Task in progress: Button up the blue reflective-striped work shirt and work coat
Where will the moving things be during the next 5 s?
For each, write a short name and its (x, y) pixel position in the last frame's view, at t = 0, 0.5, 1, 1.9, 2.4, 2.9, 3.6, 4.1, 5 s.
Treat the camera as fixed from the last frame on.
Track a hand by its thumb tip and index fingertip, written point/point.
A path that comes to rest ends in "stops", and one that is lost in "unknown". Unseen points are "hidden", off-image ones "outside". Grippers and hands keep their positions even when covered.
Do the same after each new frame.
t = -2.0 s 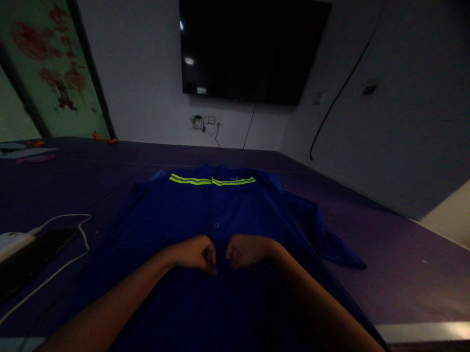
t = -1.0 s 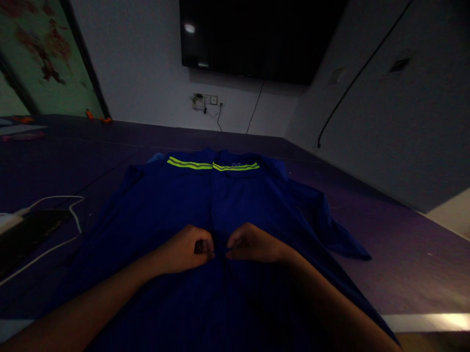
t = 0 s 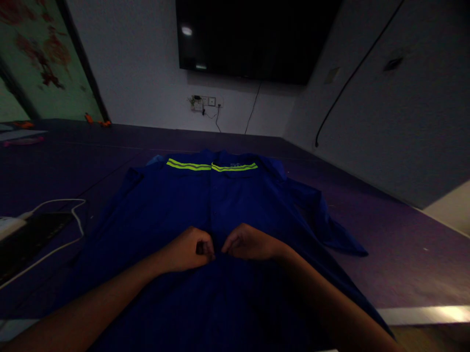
right hand: (232, 256)/(221, 256) (228, 257)/(222, 256) (222, 261)/(221, 259) (216, 262)/(218, 262) (210, 274)/(220, 262) (221, 261)/(219, 263) (218, 264)/(220, 262) (219, 263)/(221, 263) (225, 262)/(221, 263)

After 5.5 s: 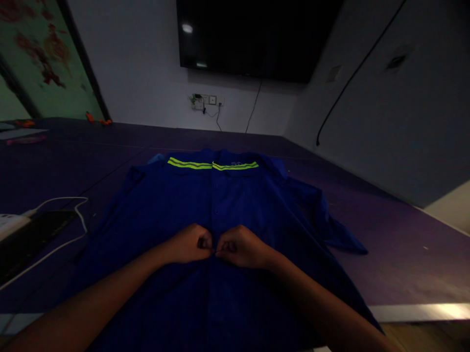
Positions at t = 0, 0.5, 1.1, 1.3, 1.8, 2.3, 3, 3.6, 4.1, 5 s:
dark blue reflective-striped work coat: (215, 228) (215, 227) (216, 227) (215, 227) (217, 233) (213, 239) stops
left hand: (208, 254)/(208, 257) (207, 250)/(209, 254) (211, 260)/(209, 257) (212, 259)/(209, 256) (217, 256)/(201, 253) (199, 315)/(205, 323) (205, 327)/(216, 328) (213, 320)/(210, 326) (211, 319)/(214, 325) (205, 323)/(211, 317)
right hand: (219, 257)/(218, 257) (214, 250)/(220, 252) (215, 249)/(222, 250) (215, 250)/(222, 251) (222, 228)/(224, 232) (226, 349)/(217, 319) (224, 346)/(218, 328) (224, 329)/(219, 324) (216, 326)/(218, 325) (215, 317)/(216, 324)

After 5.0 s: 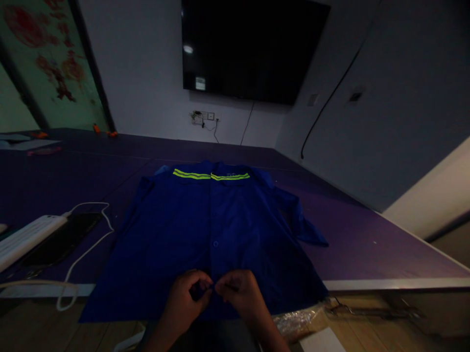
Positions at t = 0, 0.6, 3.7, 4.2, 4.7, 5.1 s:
dark blue reflective-striped work coat: (213, 235) (215, 229) (319, 208) (323, 221) stops
light blue reflective-striped work shirt: hidden hidden (214, 215) (214, 215) (214, 215) (208, 226)
left hand: (207, 292)/(211, 288) (190, 217)/(190, 214) (290, 158)/(286, 152) (270, 164)/(266, 156) (200, 187)/(194, 179) (163, 199)/(158, 197)
right hand: (215, 287)/(215, 293) (247, 226)/(243, 228) (353, 166)/(376, 152) unknown

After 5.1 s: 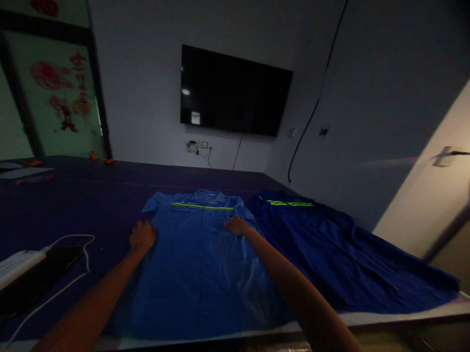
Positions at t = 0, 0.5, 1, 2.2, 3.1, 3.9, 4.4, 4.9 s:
light blue reflective-striped work shirt: (200, 256) (199, 260) (205, 248) stops
left hand: (154, 227)/(149, 224) (160, 222)/(157, 218) (203, 206)/(202, 208) (205, 206)/(206, 206) stops
right hand: (224, 225)/(227, 219) (216, 214)/(215, 210) (211, 208)/(210, 206) stops

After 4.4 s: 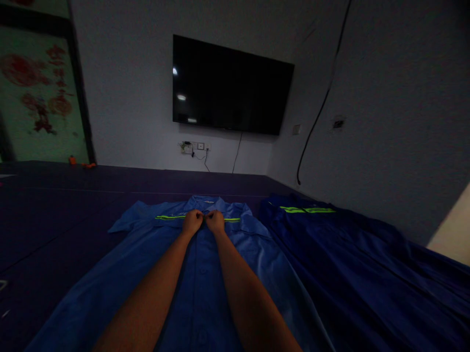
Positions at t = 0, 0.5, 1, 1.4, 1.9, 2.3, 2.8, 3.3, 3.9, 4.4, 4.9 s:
left hand: (201, 216)/(204, 216) (201, 217)/(203, 218) (201, 217)/(204, 217) (202, 218)/(204, 216) (202, 219)/(204, 217) (201, 219)/(205, 214) (201, 218)/(205, 214) (201, 218)/(206, 214) (201, 219)/(205, 212) (204, 215)/(206, 212) (201, 223)/(204, 227)

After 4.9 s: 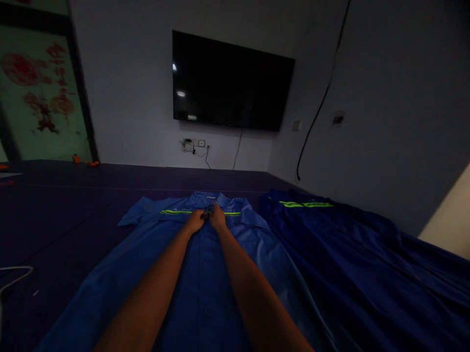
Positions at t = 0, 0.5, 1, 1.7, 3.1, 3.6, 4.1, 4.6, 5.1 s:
left hand: (204, 217)/(206, 221) (200, 228)/(205, 231) (202, 230)/(203, 231) (201, 229)/(202, 232) (201, 228)/(205, 230) (202, 230)/(204, 229) (203, 230)/(207, 228) (202, 230)/(207, 229) (202, 230)/(207, 232)
right hand: (213, 215)/(212, 205) (210, 231)/(203, 223) (209, 234)/(203, 232) (209, 231)/(206, 231) (208, 230)/(207, 231) (208, 231)/(206, 229) (207, 230)/(207, 229) (207, 231)/(205, 219) (207, 230)/(208, 228)

